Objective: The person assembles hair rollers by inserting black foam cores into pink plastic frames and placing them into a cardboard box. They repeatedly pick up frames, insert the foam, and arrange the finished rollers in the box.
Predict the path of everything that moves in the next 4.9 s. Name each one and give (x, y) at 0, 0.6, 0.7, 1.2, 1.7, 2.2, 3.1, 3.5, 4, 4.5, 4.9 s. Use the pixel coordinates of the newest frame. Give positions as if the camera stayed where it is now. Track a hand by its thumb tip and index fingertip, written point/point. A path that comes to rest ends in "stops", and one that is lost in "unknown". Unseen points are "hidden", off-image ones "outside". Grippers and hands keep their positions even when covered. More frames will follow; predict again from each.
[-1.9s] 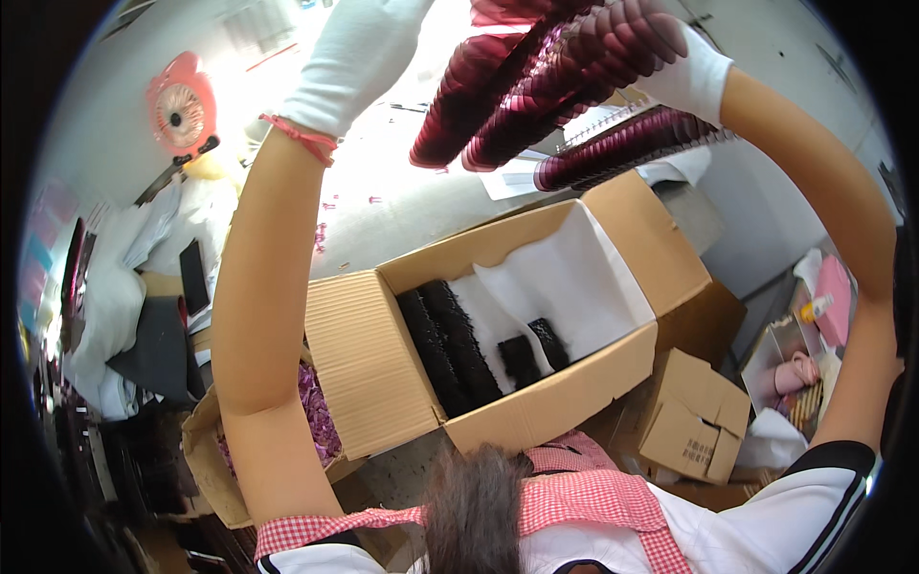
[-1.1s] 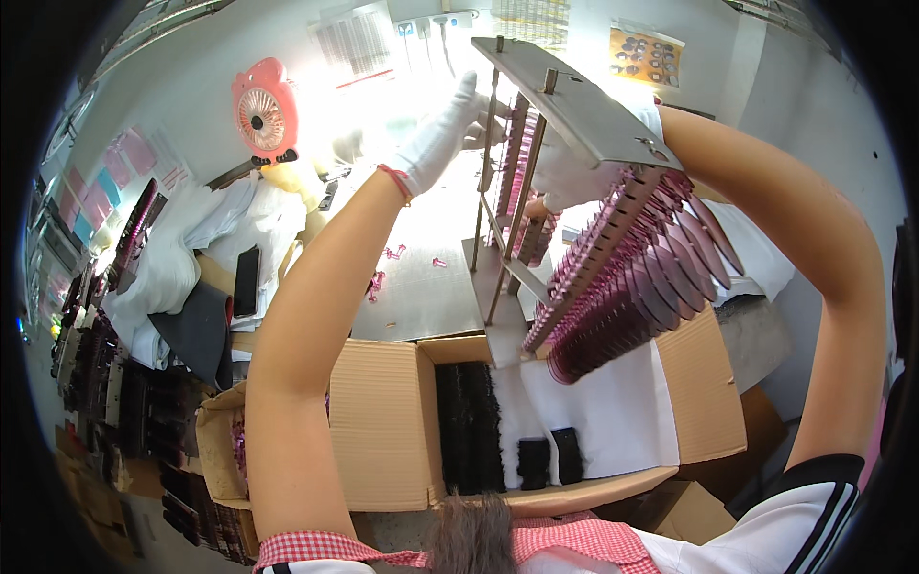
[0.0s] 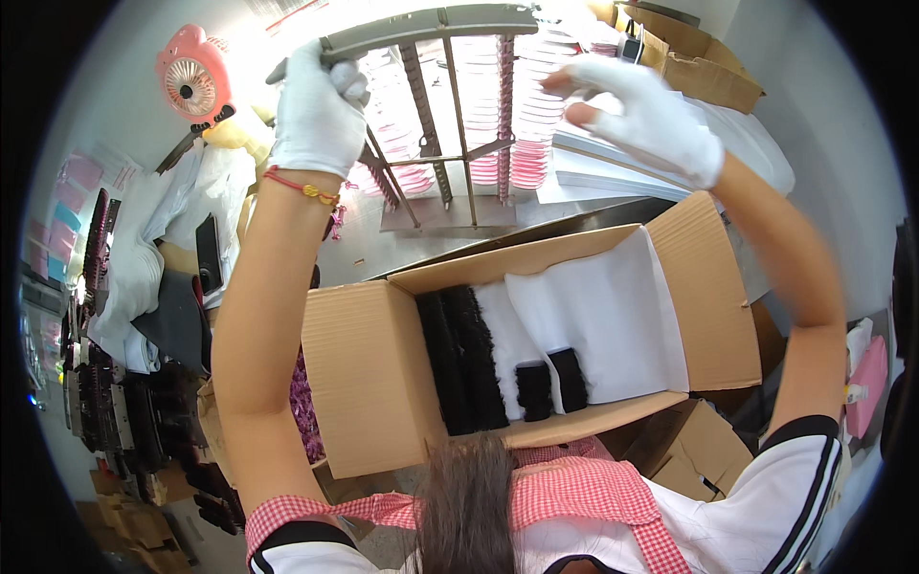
metal lens rack: (438, 122) (414, 127) (400, 118) (425, 163) (426, 161) (422, 161) (421, 161) (412, 162) (420, 161) (414, 164) (405, 160)
stack of dark tinted lenses: hidden hidden hidden (494, 126) (491, 124) (514, 153) (490, 146) (469, 228) (481, 218) (476, 220) (453, 220)
left hand: (323, 42)/(339, 46) (321, 87)/(343, 94) (333, 139)/(360, 139) (473, 238)/(460, 211) (453, 232)/(458, 224) (464, 228)/(446, 203) (484, 223)/(483, 220) (446, 192)/(462, 184) (493, 218)/(487, 214) (487, 226)/(485, 214) (426, 189)/(437, 183)
right hand: (572, 111)/(554, 83) (478, 19)/(439, 36) (494, 84)/(459, 85) (515, 218)/(513, 213) (517, 189)/(498, 152) (518, 176)/(502, 148) (496, 163)/(476, 132) (489, 168)/(464, 148) (487, 122)/(480, 114) (474, 119)/(450, 101) (468, 207)/(440, 187)

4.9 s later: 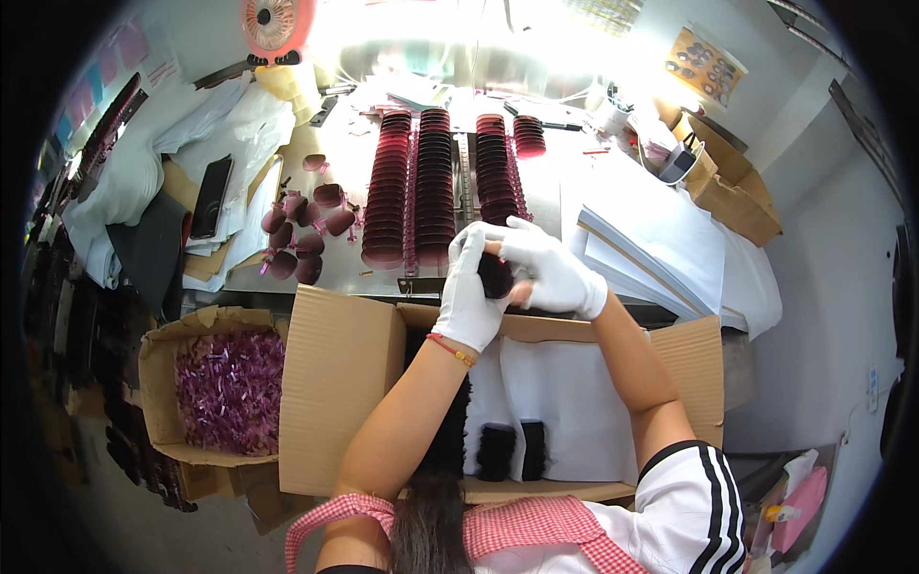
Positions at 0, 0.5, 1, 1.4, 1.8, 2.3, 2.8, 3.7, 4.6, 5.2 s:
stack of dark tinted lenses: (494, 274) (512, 279) (509, 281) (489, 265) (478, 272) (513, 277) (485, 277) (527, 417) stops
stack of dark tinted lenses: (434, 184) (434, 184) (434, 184) (434, 184) (434, 184) (434, 184) (434, 184) (434, 184) (434, 184) (423, 223)
left hand: (473, 231)/(483, 228) (517, 287)/(512, 275) (514, 289)/(512, 278) (506, 264)/(502, 250) (486, 245)/(477, 236) (535, 286)/(514, 274) (468, 235)/(470, 216) (483, 348)/(484, 339) (417, 272)/(409, 266) (412, 269)/(407, 265)
right hand: (506, 264)/(488, 235) (521, 155)/(517, 140) (508, 159)/(504, 139) (520, 136)/(511, 114) (511, 175)/(504, 161) (499, 132)/(492, 115) (503, 157)/(483, 134) (531, 414)/(523, 391) (427, 248)/(447, 200) (422, 246)/(419, 205)

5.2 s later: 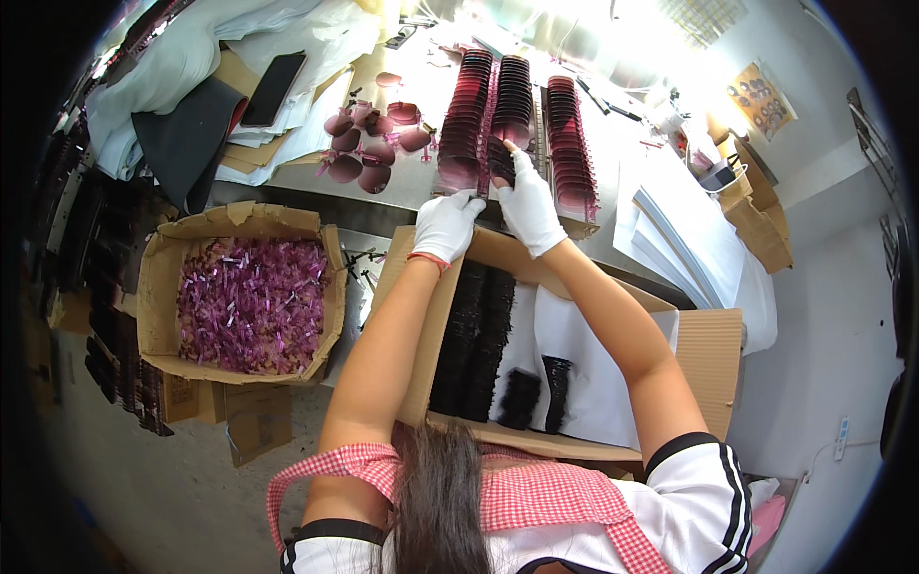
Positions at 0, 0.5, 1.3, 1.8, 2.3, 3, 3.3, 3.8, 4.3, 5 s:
metal lens rack: (534, 141) (530, 138) (517, 144) (511, 142) (520, 141) (516, 142) (515, 132) (515, 132) (515, 132) (514, 143)
stack of dark tinted lenses: (501, 161) (538, 163) (504, 120) (527, 208) (522, 205) (524, 203) (492, 131) (446, 124) (475, 108) (533, 212)
left hand: (481, 201)/(472, 198) (466, 187)/(457, 182) (521, 217)/(521, 209) (510, 166)/(516, 164) (527, 214)/(520, 202) (535, 213)/(537, 206) (509, 150)/(478, 141) (444, 125)/(433, 125) (472, 107)/(457, 106) (537, 227)/(529, 213)
right hand: (499, 181)/(507, 142) (528, 181)/(516, 146) (500, 139)/(496, 105) (534, 169)/(516, 135) (507, 99)/(522, 79) (507, 103)/(491, 83) (550, 148)/(534, 129) (458, 155)/(451, 135) (494, 131)/(482, 100) (491, 76)/(488, 55)

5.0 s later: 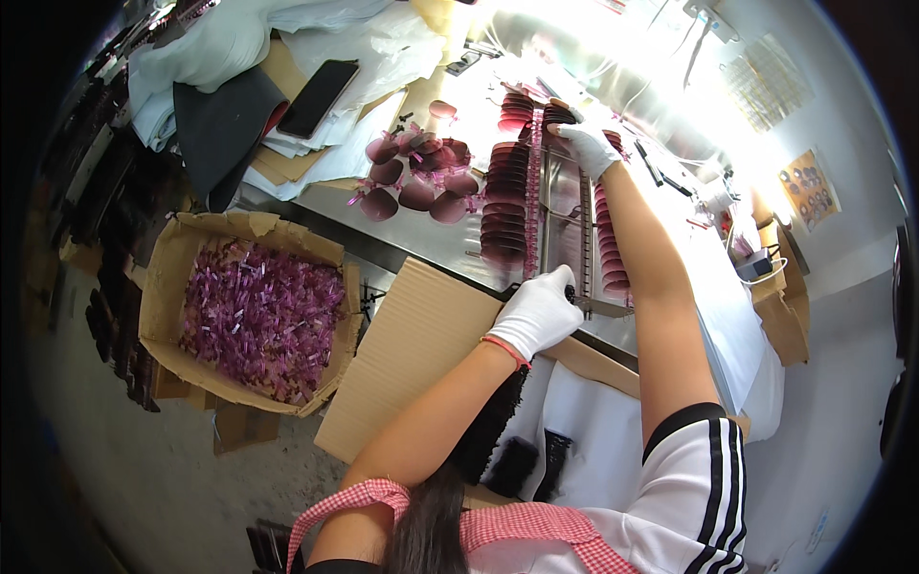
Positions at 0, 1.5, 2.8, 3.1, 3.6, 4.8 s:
stack of dark tinted lenses: (570, 294) (593, 396) (552, 426) stops
stack of dark tinted lenses: (505, 194) (505, 194) (505, 194) (505, 194) (506, 208) (578, 307)
left hand: (570, 309)/(564, 290) (589, 378)/(592, 358) (414, 345)/(422, 332) (399, 301)/(410, 287) (485, 241)/(467, 181) (540, 308)/(525, 285)
right hand: (551, 128)/(552, 103) (590, 405)/(596, 367) (555, 414)/(562, 414) (549, 417)/(562, 415) (551, 340)/(569, 313) (552, 307)/(578, 266)

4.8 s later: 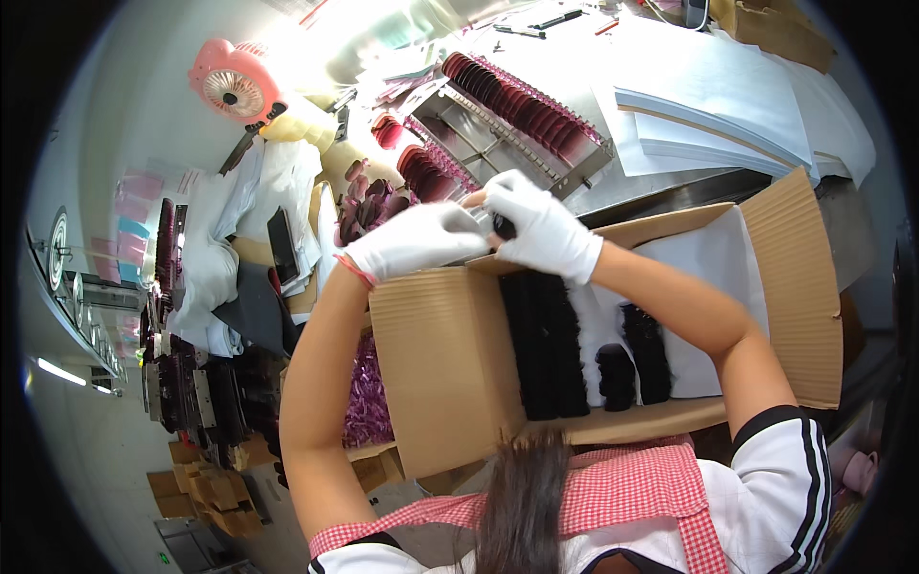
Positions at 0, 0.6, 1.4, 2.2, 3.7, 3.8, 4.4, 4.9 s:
stack of dark tinted lenses: (501, 225) (518, 205) (460, 192) (508, 205) (609, 334) (612, 339) (613, 342) (614, 352)
left hand: (479, 251)/(471, 239) (448, 182)/(418, 148) (466, 207)/(469, 190) (401, 120)/(391, 98) (605, 341)/(601, 322) (616, 344)/(611, 323) (626, 316)/(611, 309) (560, 139)/(497, 113)
right hand: (486, 243)/(463, 201) (527, 227)/(501, 203) (457, 223)/(439, 160) (516, 225)/(483, 195) (621, 315)/(626, 288) (633, 313)/(638, 283) (604, 241)/(601, 219) (513, 228)/(527, 219)

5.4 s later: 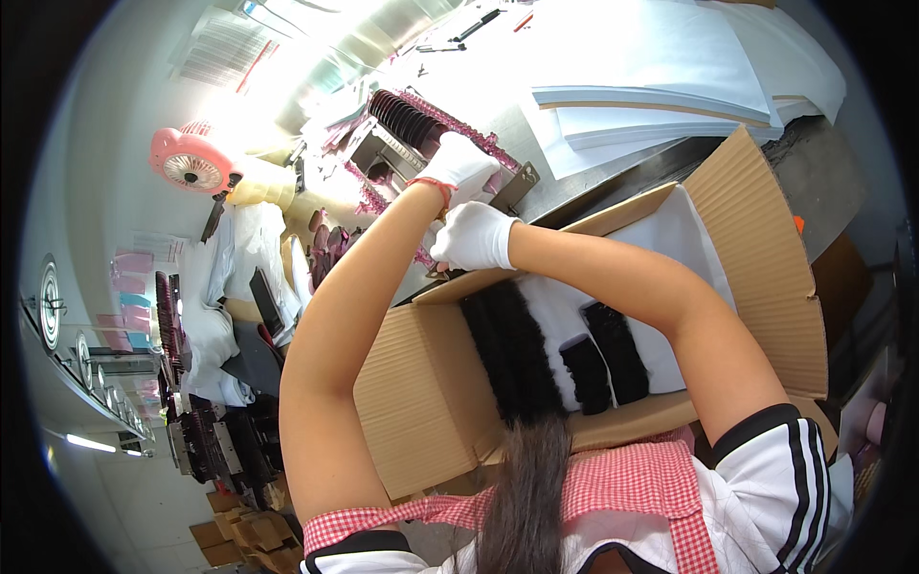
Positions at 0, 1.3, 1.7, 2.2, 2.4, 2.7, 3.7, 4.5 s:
stack of dark tinted lenses: (438, 143) (450, 197) (450, 210) (445, 179) (435, 185) (435, 193) (438, 166) (429, 196)
left hand: (488, 182)/(480, 177) (429, 152)/(400, 144) (445, 133)/(426, 138) (423, 164)/(420, 165) (428, 179)/(438, 184) (406, 132)/(377, 125) (427, 177)/(430, 180) (399, 109)/(393, 97)
right hand: (449, 263)/(455, 256) (455, 210)/(437, 188) (459, 219)/(443, 202) (433, 210)/(426, 164) (429, 212)/(418, 162) (441, 204)/(428, 186) (423, 198)/(418, 149) (442, 209)/(412, 179)

